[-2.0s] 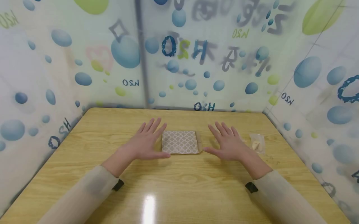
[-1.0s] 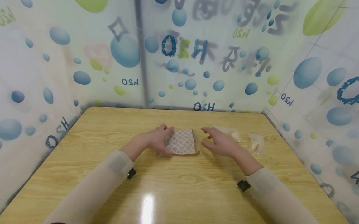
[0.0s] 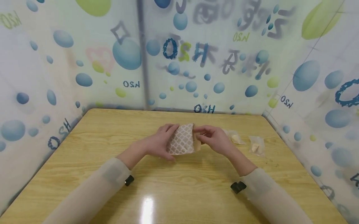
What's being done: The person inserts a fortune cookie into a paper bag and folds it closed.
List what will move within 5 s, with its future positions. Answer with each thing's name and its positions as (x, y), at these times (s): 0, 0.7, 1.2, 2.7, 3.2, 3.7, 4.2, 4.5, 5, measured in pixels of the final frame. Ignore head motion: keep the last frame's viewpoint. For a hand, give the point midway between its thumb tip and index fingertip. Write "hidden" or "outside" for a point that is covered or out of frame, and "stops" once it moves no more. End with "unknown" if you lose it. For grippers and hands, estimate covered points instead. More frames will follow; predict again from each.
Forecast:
wrapped fortune cookie: (256, 147) (256, 147) (256, 147) (256, 147) (253, 146) (252, 140) (227, 134) (215, 136) (200, 135)
right hand: (192, 134) (193, 135) (194, 133) (256, 141) (251, 143) (251, 137) (228, 131) (214, 132) (200, 131)

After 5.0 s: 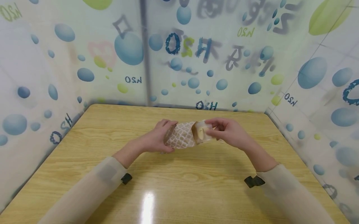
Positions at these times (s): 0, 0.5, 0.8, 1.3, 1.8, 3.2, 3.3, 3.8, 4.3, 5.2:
wrapped fortune cookie: (238, 135) (238, 135) (238, 135) (238, 135) (238, 135) (238, 136) (238, 136) (241, 141) (240, 135) (217, 130)
right hand: (202, 128) (196, 130) (198, 128) (193, 133) (193, 134) (233, 133) (233, 134) (233, 138) (233, 132) (213, 128)

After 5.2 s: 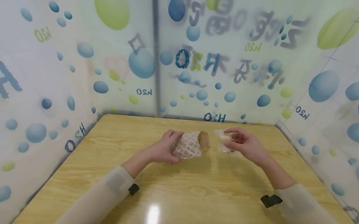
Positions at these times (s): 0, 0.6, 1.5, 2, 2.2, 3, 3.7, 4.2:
wrapped fortune cookie: (226, 141) (210, 141) (208, 143) (205, 141) (204, 140) (203, 137) hidden hidden
right hand: (222, 139) (208, 141) (209, 142) (208, 141) (209, 141) (204, 142) (209, 143) (232, 141)

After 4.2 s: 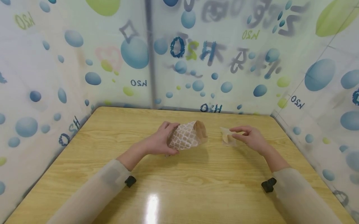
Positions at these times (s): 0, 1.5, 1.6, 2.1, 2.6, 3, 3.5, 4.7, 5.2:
wrapped fortune cookie: (228, 137) (226, 139) (226, 138) (218, 137) (207, 137) (204, 136) (203, 134) (200, 134) hidden
right hand: (228, 133) (223, 135) (222, 134) (216, 132) (205, 131) (201, 131) (203, 128) (202, 133) (200, 135)

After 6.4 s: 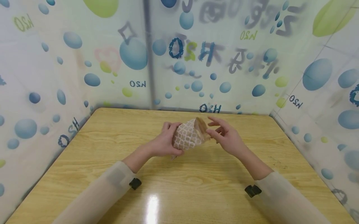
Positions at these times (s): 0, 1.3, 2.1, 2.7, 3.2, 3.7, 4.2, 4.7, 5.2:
patterned brown paper bag: (190, 134) (196, 137) (196, 139) (196, 139) (196, 142) (195, 142) (196, 145) (197, 146) (196, 148)
left hand: (180, 138) (188, 129) (188, 135) (188, 136) (188, 132) (186, 128) (187, 130) stops
right hand: (204, 125) (203, 129) (202, 135) (204, 137) (204, 128) (203, 133) (203, 132) (202, 133) (203, 135)

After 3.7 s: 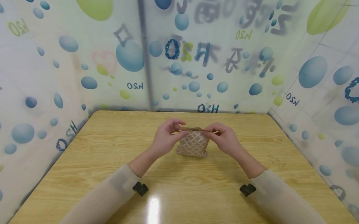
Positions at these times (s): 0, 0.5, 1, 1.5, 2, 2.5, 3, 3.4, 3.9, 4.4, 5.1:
patterned brown paper bag: (193, 142) (194, 145) (195, 146) (194, 148) (194, 148) (193, 149) (190, 151) (191, 154) (192, 156) (192, 154) (192, 152)
left hand: (184, 129) (185, 131) (184, 132) (186, 133) (187, 135) (184, 136) (183, 135) (185, 136) (189, 139) (190, 137) (187, 137)
right hand: (200, 133) (201, 132) (200, 133) (201, 135) (198, 136) (199, 136) (198, 137) (198, 139) (194, 137) (193, 140) (195, 138)

